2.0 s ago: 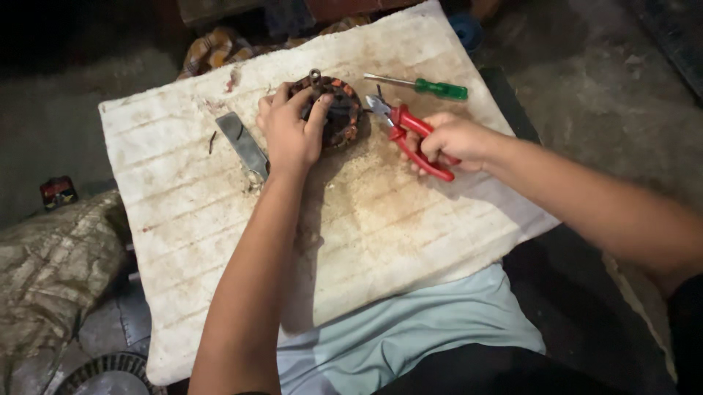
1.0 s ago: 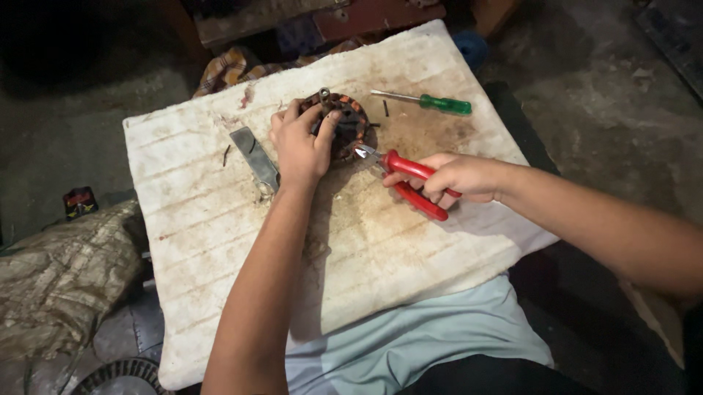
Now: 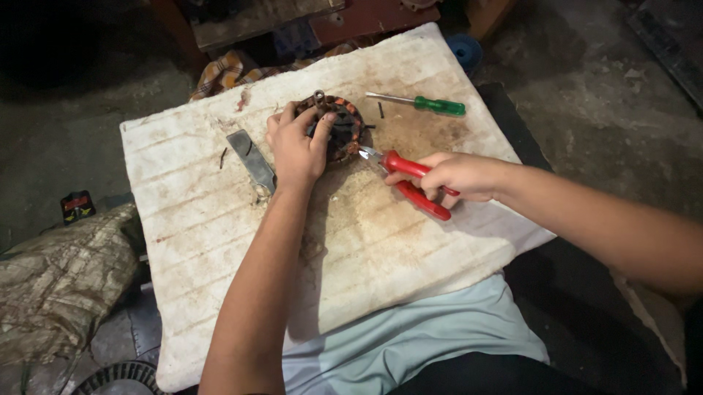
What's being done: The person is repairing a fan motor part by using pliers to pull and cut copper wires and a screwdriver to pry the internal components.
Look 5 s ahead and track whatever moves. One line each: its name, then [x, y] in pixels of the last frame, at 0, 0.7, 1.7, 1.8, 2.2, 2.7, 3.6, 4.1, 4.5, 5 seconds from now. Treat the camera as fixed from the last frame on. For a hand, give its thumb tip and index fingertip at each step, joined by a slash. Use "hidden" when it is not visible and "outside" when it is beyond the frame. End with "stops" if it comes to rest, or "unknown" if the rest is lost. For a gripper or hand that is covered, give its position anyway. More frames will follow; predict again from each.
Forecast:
red-handled cutting pliers: [405, 176] [382, 171] [392, 155] [395, 154] [390, 155] [389, 150] [400, 155] [404, 162] [402, 151] [400, 148]
left hand: [333, 117]/[320, 110] [331, 119]/[319, 111] [342, 126]/[300, 93] stops
right hand: [428, 192]/[388, 186] [393, 201]/[381, 182] [391, 175]/[410, 174] [390, 171]/[402, 175] [393, 185]/[406, 169] [392, 168]/[394, 145] [393, 179]/[399, 179] [409, 184]/[399, 184] [412, 172]/[408, 168] [395, 176]/[415, 174]

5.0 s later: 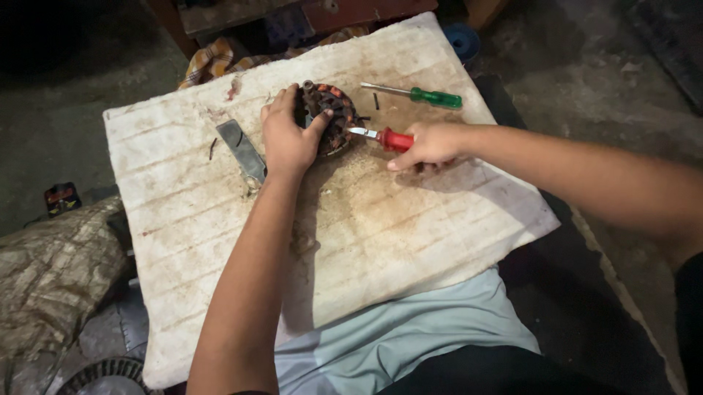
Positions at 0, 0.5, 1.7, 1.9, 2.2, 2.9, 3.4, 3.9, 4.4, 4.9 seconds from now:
red-handled cutting pliers: [395, 139] [395, 133] [396, 148] [395, 151] [391, 147] [388, 136] [381, 135] [394, 136] [388, 133] [392, 112]
left hand: [327, 115]/[293, 85] [328, 114]/[294, 86] [331, 117]/[295, 88] [323, 108]/[270, 89] [391, 165]/[405, 180] [409, 138]/[408, 133] [397, 131]/[395, 130] [363, 132]/[323, 124] [323, 89]/[313, 92] [323, 91]/[315, 90]
right hand: [390, 169]/[411, 167] [408, 148]/[407, 128] [392, 166]/[394, 173] [390, 167]/[392, 173] [393, 164]/[402, 176] [373, 151]/[400, 167] [383, 146]/[384, 152] [397, 148]/[396, 157] [391, 161]/[391, 142] [401, 120]/[405, 106]

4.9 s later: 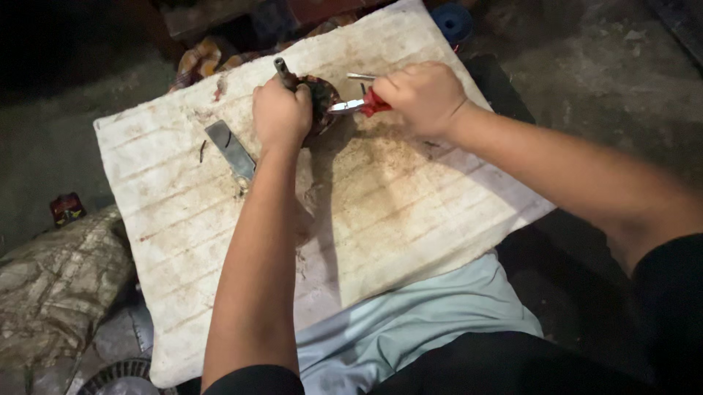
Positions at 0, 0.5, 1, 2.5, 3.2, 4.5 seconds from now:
red-handled cutting pliers: [373, 102] [380, 123] [384, 126] [384, 121] [354, 119] [370, 102]
left hand: [304, 85]/[296, 84] [300, 93]/[290, 79] [301, 96]/[292, 77] [302, 99]/[282, 77] stops
right hand: [383, 109]/[385, 95] [395, 147]/[396, 113] [408, 139]/[390, 106] [411, 146]/[398, 144] [377, 150]/[345, 144] [404, 128]/[393, 103]

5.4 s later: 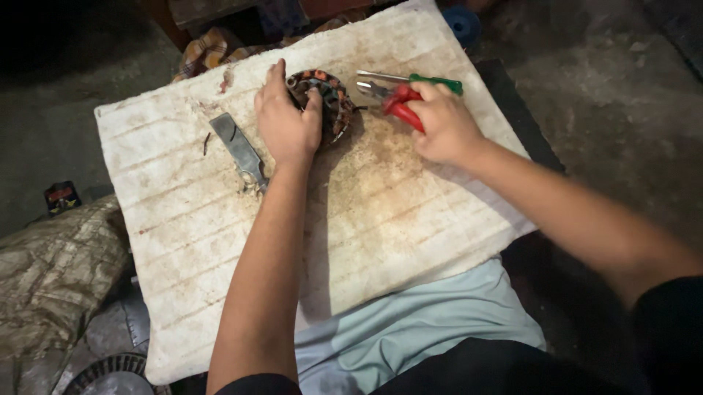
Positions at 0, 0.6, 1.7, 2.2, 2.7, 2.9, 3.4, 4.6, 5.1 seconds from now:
round fan motor stator with shaft: [320, 106] [275, 99] [288, 93] [283, 100] [286, 102] [285, 103] [279, 100] [286, 100] [294, 99]
red-handled cutting pliers: [399, 103] [392, 109] [347, 149] [341, 152] [351, 154] [355, 152] [351, 148] [343, 161] [355, 151]
left hand: [311, 89]/[281, 62] [245, 86]/[254, 73] [276, 93]/[269, 59] [273, 96]/[269, 63] [271, 93]/[270, 65] [269, 91]/[272, 66] [259, 91]/[269, 72] [277, 101]/[266, 65] [278, 105]/[269, 66]
right hand: [418, 133]/[402, 110] [402, 133]/[403, 110] [412, 171]/[324, 150] [408, 169]/[314, 154] [420, 168]/[324, 158] [431, 142]/[328, 149] [397, 160]/[333, 151] [353, 203]/[308, 168] [400, 175]/[325, 144]

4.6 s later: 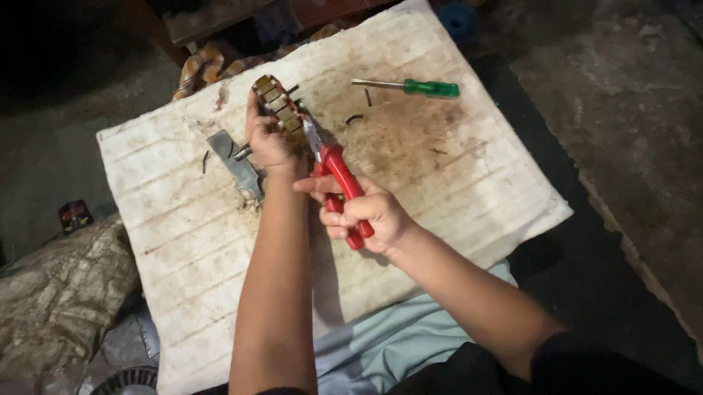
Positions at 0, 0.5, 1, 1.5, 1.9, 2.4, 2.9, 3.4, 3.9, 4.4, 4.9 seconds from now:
round fan motor stator with shaft: [281, 114] [290, 113] [283, 116] [293, 110] [287, 116] [293, 112] stops
red-handled cutting pliers: [336, 178] [347, 169] [345, 162] [336, 162] [349, 164] [349, 153] [354, 160] [371, 127] [360, 171] [350, 126] [375, 97]
right hand: [348, 221]/[302, 186] [393, 191]/[316, 163] [385, 171]/[369, 169] [343, 200]/[325, 179] [386, 156]/[333, 156] [355, 182]/[354, 177] [365, 189]/[346, 174] [385, 156]/[370, 138] [408, 171]/[331, 164] [364, 168]/[340, 140] [388, 124]/[373, 114]

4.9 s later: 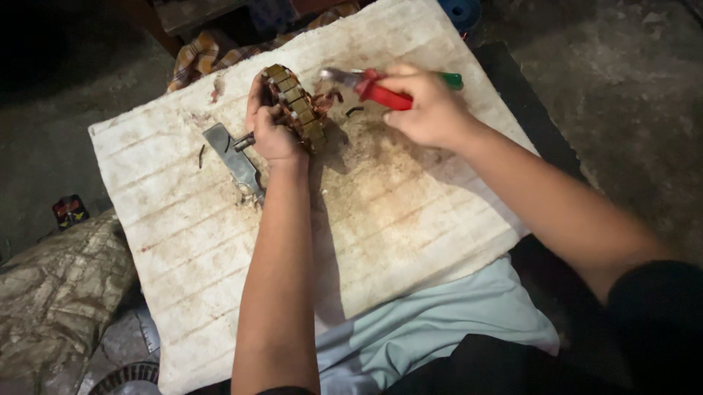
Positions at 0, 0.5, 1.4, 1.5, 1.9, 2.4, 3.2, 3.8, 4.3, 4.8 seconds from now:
round fan motor stator with shaft: [292, 106] [290, 106] [293, 107] [291, 108] [289, 110] [291, 111] [295, 109] [297, 110] [279, 112] [296, 111]
red-handled cutting pliers: [375, 89] [370, 163] [351, 144] [351, 151] [461, 53] [407, 100] [399, 118] stops
bundle of copper wire: [327, 100] [327, 100] [324, 95] [317, 98] [347, 72] [393, 31] [314, 83] stops
bundle of copper wire: hidden hidden hidden hidden hidden hidden [322, 114] [322, 114] [365, 62] [331, 96]
left hand: [271, 109]/[262, 71] [270, 109]/[261, 72] [273, 110]/[261, 72] [272, 111]/[261, 72] [271, 111]/[260, 73] [273, 113]/[263, 73] [273, 109]/[264, 71] [275, 109]/[268, 73] [257, 111]/[249, 78] [274, 110]/[265, 73]
right hand: [389, 118]/[373, 107] [370, 195]/[362, 167] [363, 175]/[342, 157] [372, 175]/[356, 156] [487, 92]/[500, 57] [432, 149]/[385, 91] [356, 130]/[352, 93] [322, 123]/[317, 125] [382, 62]/[369, 69] [353, 87]/[354, 68]

